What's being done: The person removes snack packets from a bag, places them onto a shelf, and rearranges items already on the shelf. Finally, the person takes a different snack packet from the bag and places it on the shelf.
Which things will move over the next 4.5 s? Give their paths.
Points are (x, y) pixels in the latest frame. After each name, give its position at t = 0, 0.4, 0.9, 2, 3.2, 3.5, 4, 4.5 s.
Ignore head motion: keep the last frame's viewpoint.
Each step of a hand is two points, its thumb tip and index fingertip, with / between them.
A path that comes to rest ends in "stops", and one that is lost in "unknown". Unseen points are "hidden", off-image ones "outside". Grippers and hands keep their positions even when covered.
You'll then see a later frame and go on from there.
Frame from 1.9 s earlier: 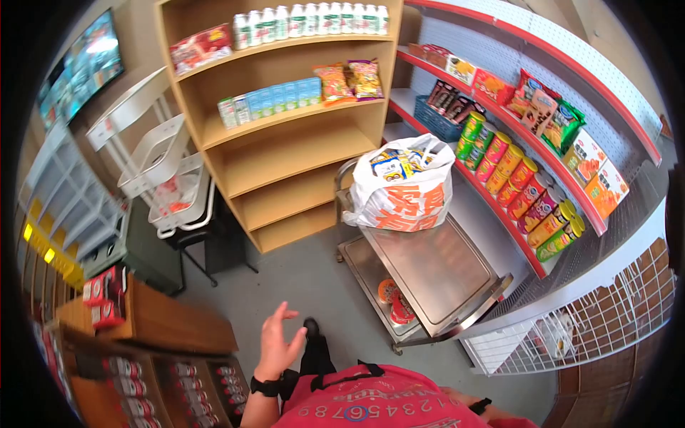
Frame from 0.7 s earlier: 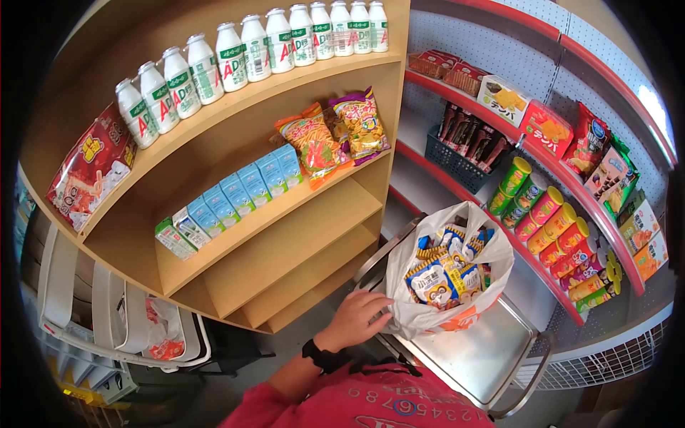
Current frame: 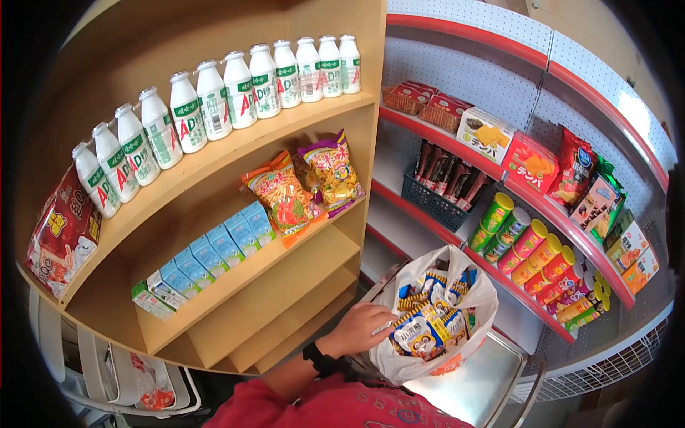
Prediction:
blue and yellow raccoon snack packet: (418, 333) (418, 333) (418, 333) (420, 331) (450, 308) (460, 304) (439, 297) (433, 300)
left hand: (392, 329)/(394, 319) (397, 330)/(402, 320) (401, 332)/(405, 323) (396, 318)/(397, 312) (392, 322)/(390, 292) (401, 318)/(398, 283) (417, 324)/(417, 308) (411, 323)/(414, 314)
right hand: (429, 388)/(428, 377) (423, 359)/(420, 346) (433, 397)/(435, 385) (447, 340)/(454, 327) (462, 331)/(470, 328) (466, 326)/(471, 318) (450, 326)/(455, 314) (440, 331)/(440, 323)

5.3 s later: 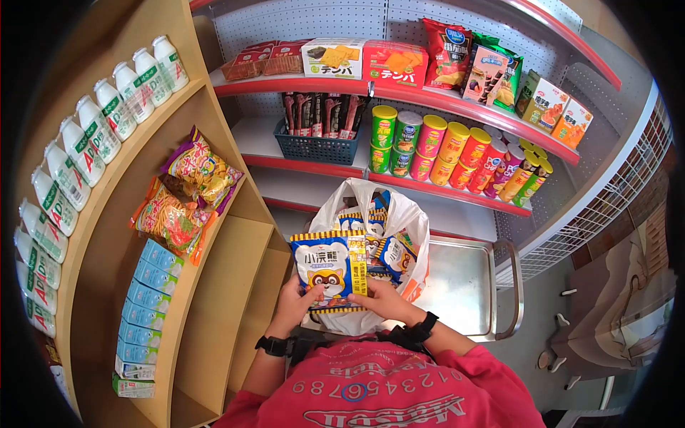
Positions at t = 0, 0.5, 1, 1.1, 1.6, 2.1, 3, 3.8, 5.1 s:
blue and yellow raccoon snack packet: (330, 270) (287, 261) (289, 262) (290, 261) (293, 262) (290, 258) (304, 259) (326, 270) (294, 267)
left hand: (320, 287)/(316, 277) (282, 278)/(279, 270) (285, 278)/(282, 270) (286, 279)/(282, 271) (288, 278)/(284, 270) (287, 277)/(283, 270) (295, 274)/(294, 270) (304, 271)/(306, 270) (288, 276)/(269, 259)
right hand: (352, 296)/(349, 290) (405, 240)/(404, 238) (425, 219)/(424, 219) (420, 230)/(417, 234) (425, 218)/(432, 206) (387, 269)/(385, 248) (357, 267)/(358, 251) (349, 288)/(346, 280) (385, 284)/(390, 265)

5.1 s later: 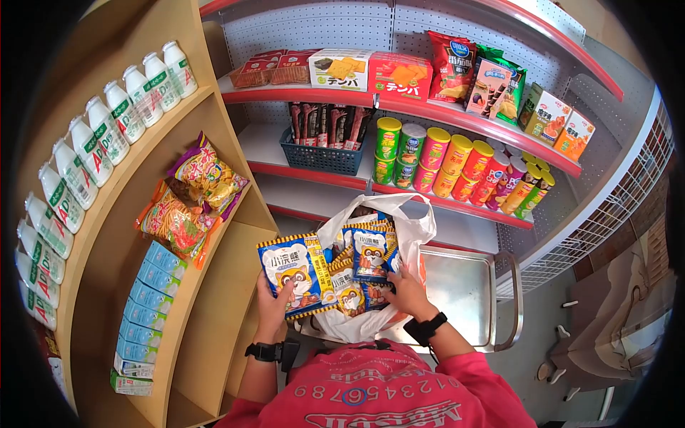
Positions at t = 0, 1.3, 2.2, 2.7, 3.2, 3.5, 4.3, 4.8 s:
blue and yellow raccoon snack packet: (296, 275) (338, 239) (346, 239) (291, 310) (197, 388) (156, 419) (135, 403) (135, 386)
blue and yellow raccoon snack packet: (346, 287) (369, 255) (365, 276) (351, 288) (347, 271) (315, 299) (323, 340) (334, 331)
left hand: (290, 284)/(271, 266) (353, 284)/(341, 264) (332, 277)/(348, 279) (305, 328)/(302, 319) (217, 401)/(185, 391) outside (145, 417)/(135, 413) (148, 401)/(136, 396)
right hand: (385, 294)/(390, 275) (344, 306)/(342, 272) (376, 298)/(381, 281) (366, 304)/(362, 292) (366, 282)/(368, 273) (337, 307)/(342, 295) (345, 343)/(351, 330) (357, 335)/(362, 321)

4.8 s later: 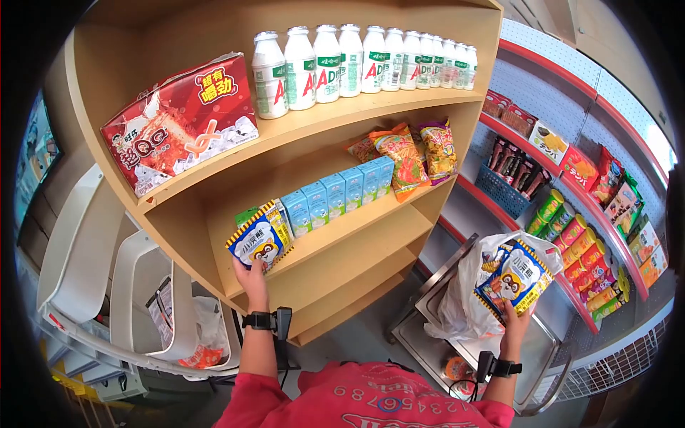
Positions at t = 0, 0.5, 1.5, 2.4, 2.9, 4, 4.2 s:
blue and yellow raccoon snack packet: (261, 239) (260, 235) (378, 277) (435, 265) (451, 259) (500, 226) (499, 223)
blue and yellow raccoon snack packet: (515, 281) (511, 272) (415, 286) (459, 280) (474, 277) (520, 240) (520, 235)
left hand: (261, 260)/(249, 247) (263, 260)/(243, 252) (379, 300)/(370, 281) (299, 226)/(292, 207) (328, 196)/(321, 177) (357, 180)/(351, 168) (365, 178)/(356, 165)
right hand: (508, 302)/(513, 296) (506, 293)/(510, 287) (420, 307)/(419, 296) (457, 304)/(459, 296) (472, 301)/(475, 293) (519, 263)/(521, 259) (518, 257)/(520, 252)

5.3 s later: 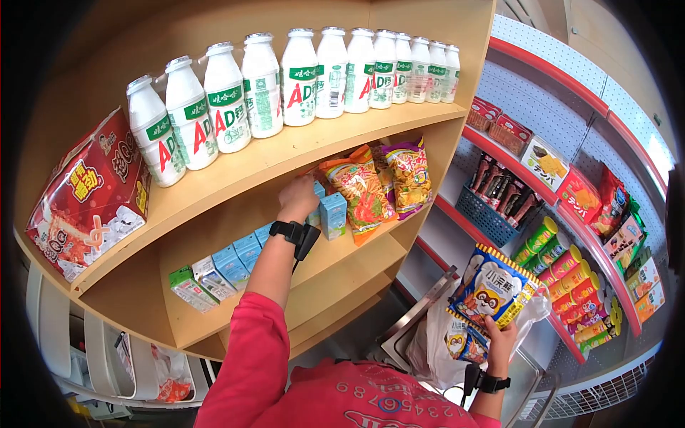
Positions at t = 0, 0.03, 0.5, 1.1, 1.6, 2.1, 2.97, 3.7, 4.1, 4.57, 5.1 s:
light blue drink carton: (264, 235) (264, 235) (264, 235) (264, 235) (264, 235) (264, 235) (264, 235) (264, 235) (264, 235) (280, 254) (282, 226)
left hand: (312, 197)/(310, 182) (312, 196)/(311, 182) (330, 199)/(328, 185) (331, 213)/(322, 197) (317, 193)/(313, 182) (322, 200)/(315, 190) (331, 219)/(326, 188) (308, 228)/(303, 209) (315, 223)/(308, 194) (293, 240)/(281, 220) (287, 219)/(281, 202)

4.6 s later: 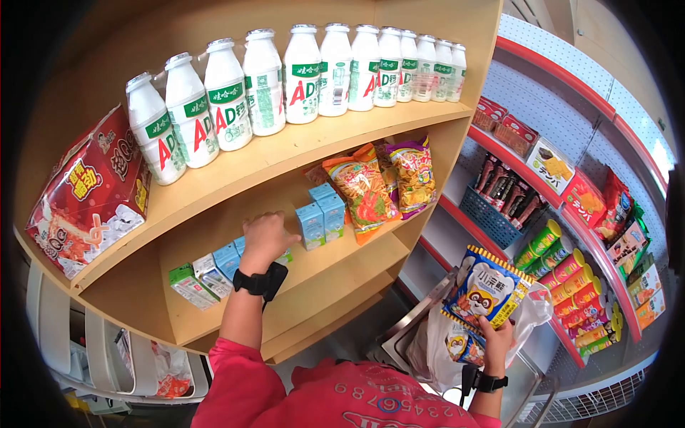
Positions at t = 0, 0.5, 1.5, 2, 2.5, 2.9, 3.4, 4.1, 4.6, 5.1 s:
light blue drink carton: (281, 253) (284, 225) (301, 199) (303, 199) (304, 199) (304, 199) (306, 201) (300, 204) stops
light blue drink carton: (241, 246) (241, 246) (241, 246) (241, 246) (241, 246) (241, 246) (241, 246) (261, 257) (292, 240) (293, 237)
left hand: (294, 239)/(283, 219) (288, 217)/(283, 200) (299, 205)/(295, 192) (302, 202)/(297, 199) (310, 193)/(300, 195) (296, 192)/(295, 193) (299, 197)/(301, 200) (267, 251)/(256, 234) (299, 233)/(289, 211) (293, 238)/(282, 217)

